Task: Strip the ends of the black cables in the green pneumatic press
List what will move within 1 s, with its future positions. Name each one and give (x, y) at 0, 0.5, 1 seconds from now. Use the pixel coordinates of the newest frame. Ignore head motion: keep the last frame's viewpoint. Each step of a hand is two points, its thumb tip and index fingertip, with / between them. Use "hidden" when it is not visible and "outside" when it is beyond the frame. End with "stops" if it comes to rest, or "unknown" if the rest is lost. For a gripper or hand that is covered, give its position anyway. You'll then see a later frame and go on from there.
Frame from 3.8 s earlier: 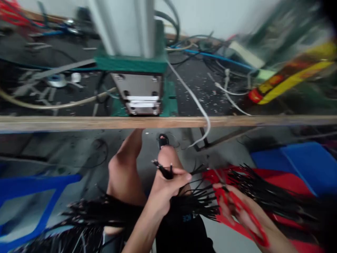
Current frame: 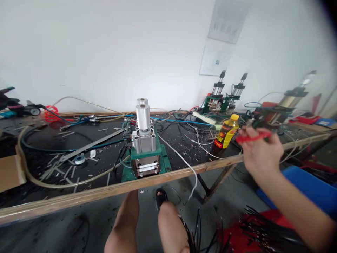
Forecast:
red-handled scissors: (255, 136) (265, 192) (193, 149)
right hand: (246, 121)/(258, 125) (251, 182)/(257, 182) (190, 151)/(194, 148)

